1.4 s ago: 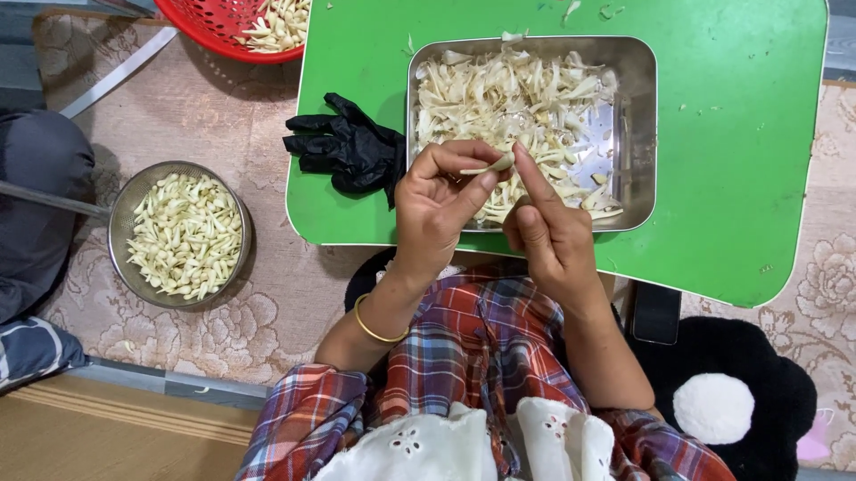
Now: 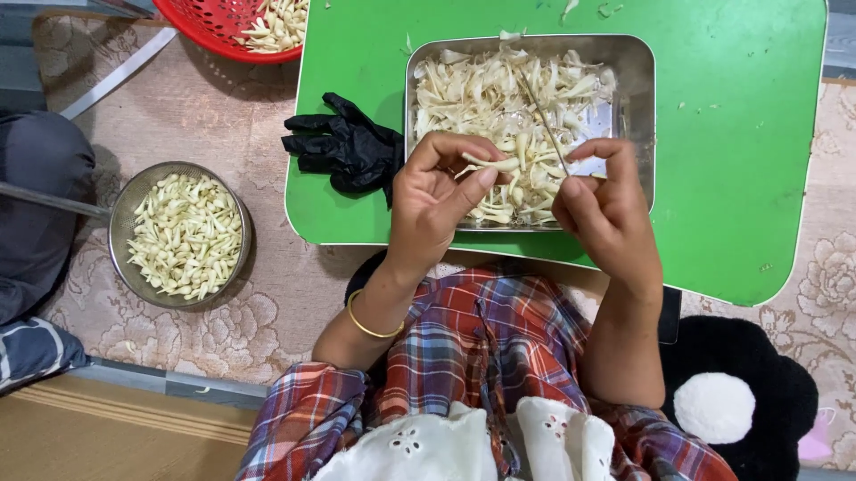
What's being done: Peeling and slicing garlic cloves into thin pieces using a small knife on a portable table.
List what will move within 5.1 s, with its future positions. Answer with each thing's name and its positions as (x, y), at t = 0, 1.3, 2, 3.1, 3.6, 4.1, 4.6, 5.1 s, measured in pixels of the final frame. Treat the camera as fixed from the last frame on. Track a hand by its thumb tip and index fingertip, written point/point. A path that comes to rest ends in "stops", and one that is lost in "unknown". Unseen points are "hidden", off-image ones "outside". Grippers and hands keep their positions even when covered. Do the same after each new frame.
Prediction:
small knife with yellow handle: (562, 163) (540, 196) (528, 216) (559, 200) (525, 209) (521, 205) (525, 188) (588, 147)
left hand: (491, 170)/(483, 155) (496, 170)/(503, 142) (483, 162)/(499, 141) (486, 154)/(502, 132) (488, 160)/(507, 137) (483, 155)/(504, 137) (504, 176)/(506, 136) (504, 183)/(512, 143)
right hand: (570, 183)/(575, 155) (555, 216)/(525, 177) (542, 237)/(520, 178) (563, 208)/(535, 182) (539, 229)/(512, 183) (536, 230)/(509, 187) (538, 211)/(517, 169) (589, 165)/(587, 111)

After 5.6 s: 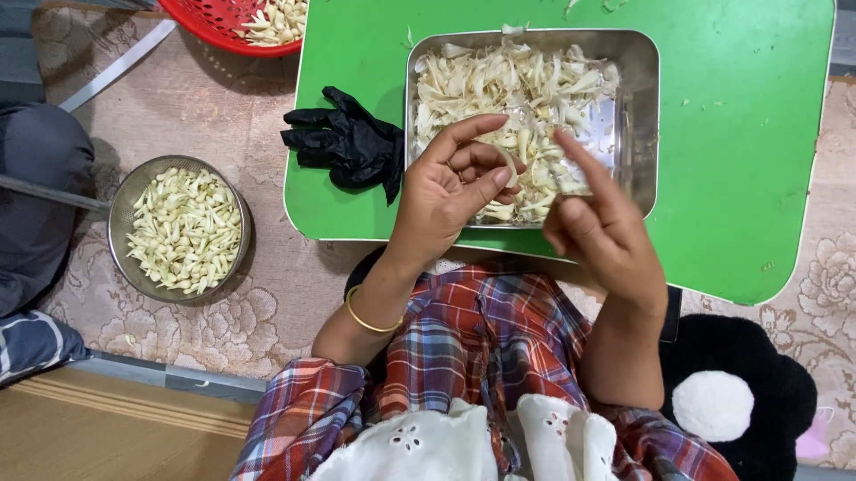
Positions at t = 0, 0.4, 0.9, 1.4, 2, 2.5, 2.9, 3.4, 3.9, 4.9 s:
small knife with yellow handle: (562, 190) (532, 190) (535, 175) (600, 156) (543, 209) (574, 191) (598, 174) (613, 163) (612, 191) (510, 183)
slender pale garlic clove: (508, 166) (508, 168) (493, 163) (469, 156) (500, 167) hidden hidden hidden hidden hidden
left hand: (506, 172)/(498, 115) (508, 179)/(504, 125) (498, 168)/(498, 147) (470, 157)/(469, 142) (500, 170)/(500, 160) (449, 165)/(463, 158) (137, 220)/(125, 208) (294, 180)/(296, 172) (517, 151)/(502, 139) (479, 174)/(482, 151)
right hand: (565, 202)/(559, 130) (543, 210)/(517, 161) (551, 202)/(532, 154) (608, 165)/(597, 112) (553, 223)/(556, 146) (584, 201)/(559, 151) (607, 182)/(580, 137) (629, 170)/(590, 150) (635, 183)/(636, 145) (521, 200)/(499, 147)

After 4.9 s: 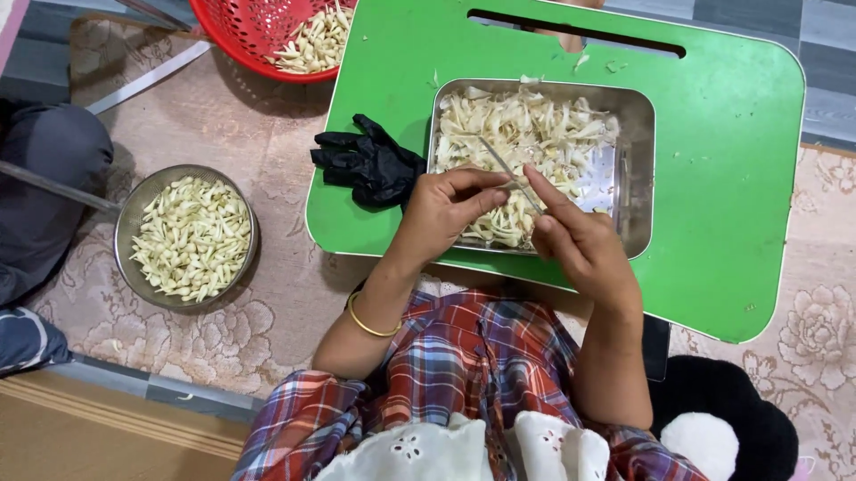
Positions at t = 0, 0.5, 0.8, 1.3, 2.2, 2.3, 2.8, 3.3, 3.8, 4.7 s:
small knife with yellow handle: (534, 204) (550, 213) (523, 215) (503, 208) (571, 202) (578, 194) (536, 211) (566, 202) (577, 187) (516, 213)
small pale garlic clove: (506, 187) (509, 177) (508, 174) (487, 183) (490, 183) (490, 181) (507, 188) (503, 184) (499, 180) (494, 182)
left hand: (506, 195)/(510, 175) (495, 183)/(508, 165) (492, 193)/(505, 182) (496, 211)/(485, 149) (491, 192)/(493, 174) (493, 191)/(496, 170) (499, 199)/(508, 170) (523, 195)/(534, 166) (501, 186)/(503, 163) (491, 190)/(503, 180)
right hand: (543, 221)/(527, 173) (553, 216)/(552, 161) (527, 231)/(521, 172) (522, 238)/(508, 192) (572, 210)/(566, 165) (579, 202)/(568, 184) (548, 219)/(532, 168) (583, 204)/(561, 157) (604, 178)/(580, 139) (519, 226)/(522, 165)

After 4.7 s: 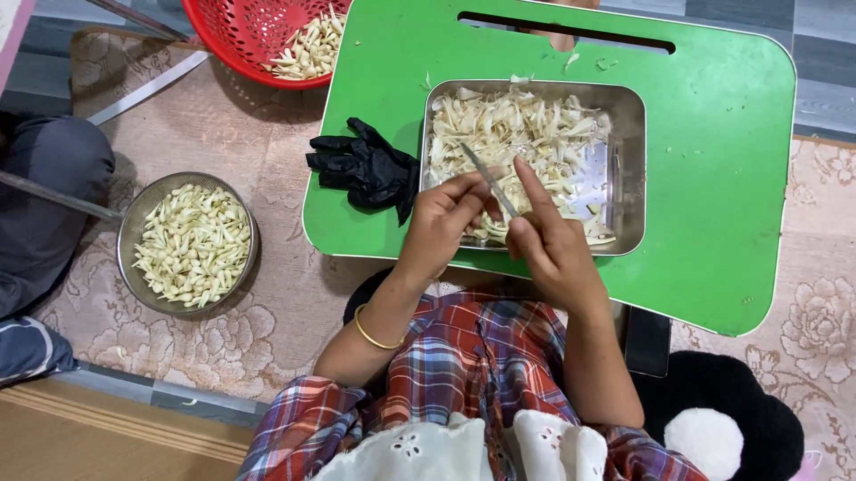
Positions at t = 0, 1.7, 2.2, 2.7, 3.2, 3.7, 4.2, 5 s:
small knife with yellow handle: (511, 210) (571, 219) (571, 219) (560, 207) (584, 195) (486, 206) stops
small pale garlic clove: (490, 179) (469, 165) (468, 161) (473, 175) (475, 176) (473, 198) stops
left hand: (486, 187)/(498, 178) (463, 174)/(467, 154) (459, 174)/(464, 153) (463, 185)/(477, 161) (472, 187)/(476, 160) (478, 198)/(476, 183) (478, 206)/(471, 197) (482, 204)/(478, 201)

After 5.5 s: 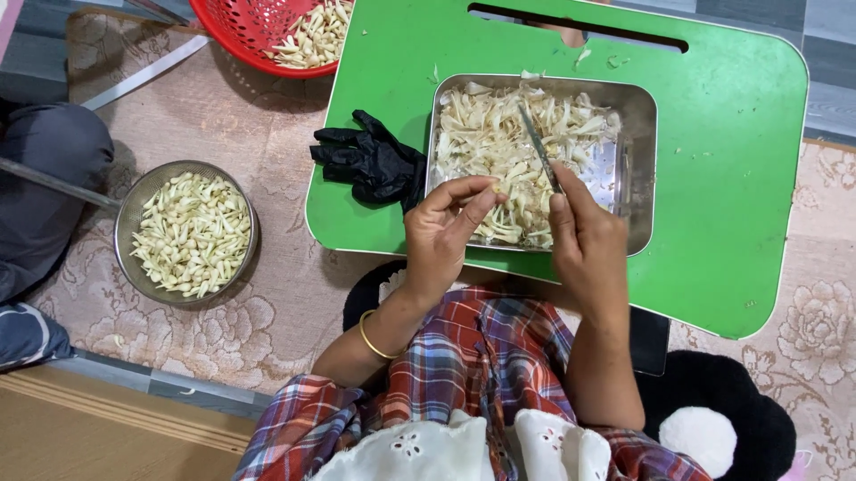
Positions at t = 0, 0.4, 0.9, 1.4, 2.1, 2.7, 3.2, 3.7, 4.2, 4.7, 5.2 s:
small knife with yellow handle: (554, 183) (522, 225) (517, 227) (514, 222) (550, 218) (536, 224) (512, 210) (538, 197) (565, 199) (518, 215) (509, 212)
small pale garlic clove: (496, 191) (488, 190) (497, 196) (500, 198) (497, 193) (492, 191) (495, 188) (497, 178) (510, 178) (490, 184) (491, 191)
left hand: (496, 196)/(496, 182) (491, 196)/(487, 177) (493, 207)/(494, 188) (494, 208)/(497, 191) (508, 207)/(504, 184) (507, 204)/(500, 181) (501, 191)/(496, 183) (505, 186)/(500, 167) (514, 185)/(515, 167) (500, 182)/(501, 169) (498, 189)/(495, 192)
right hand: (556, 198)/(552, 166) (532, 246)/(525, 196) (528, 249)/(514, 207) (525, 245)/(513, 203) (551, 221)/(536, 182) (542, 235)/(522, 187) (525, 232)/(508, 190) (550, 201)/(547, 151) (575, 194)/(558, 161) (522, 231)/(519, 184) (513, 229)/(508, 181)

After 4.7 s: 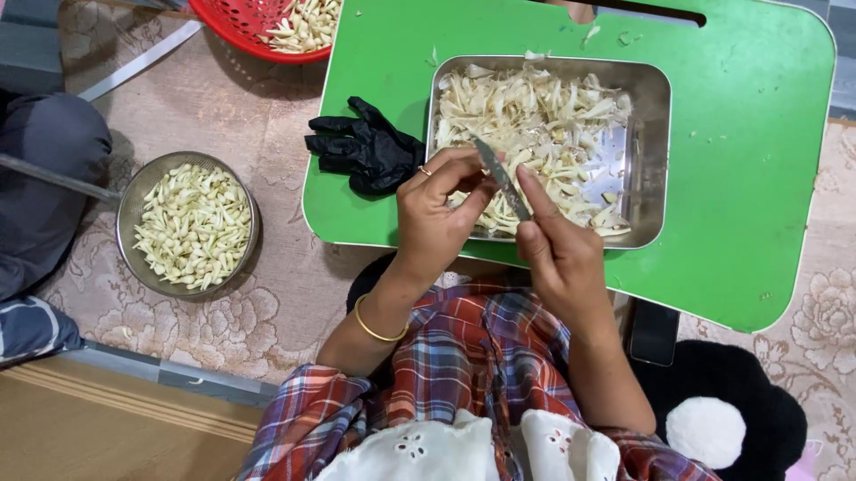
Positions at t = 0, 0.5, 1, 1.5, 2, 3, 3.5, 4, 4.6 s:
small knife with yellow handle: (519, 208) (509, 205) (510, 210) (542, 187) (511, 213) (576, 176) (531, 221) (557, 215) (549, 219)
small pale garlic clove: (490, 175) (490, 183) (492, 188) (494, 182) (494, 182) (495, 169) (514, 189) stops
left hand: (500, 172)/(500, 159) (498, 180)/(494, 184) (497, 186)/(494, 189) (499, 183)/(496, 171) (499, 181)/(502, 174) (498, 179)/(494, 154) (505, 203)/(508, 176) (510, 202)/(512, 176) (507, 196)/(493, 134)
right hand: (524, 224)/(520, 174) (514, 223)/(508, 172) (515, 229)/(507, 182) (559, 205)/(541, 164) (519, 228)/(511, 175) (582, 192)/(567, 161) (547, 242)/(535, 177) (560, 228)/(551, 164) (550, 228)/(561, 155)

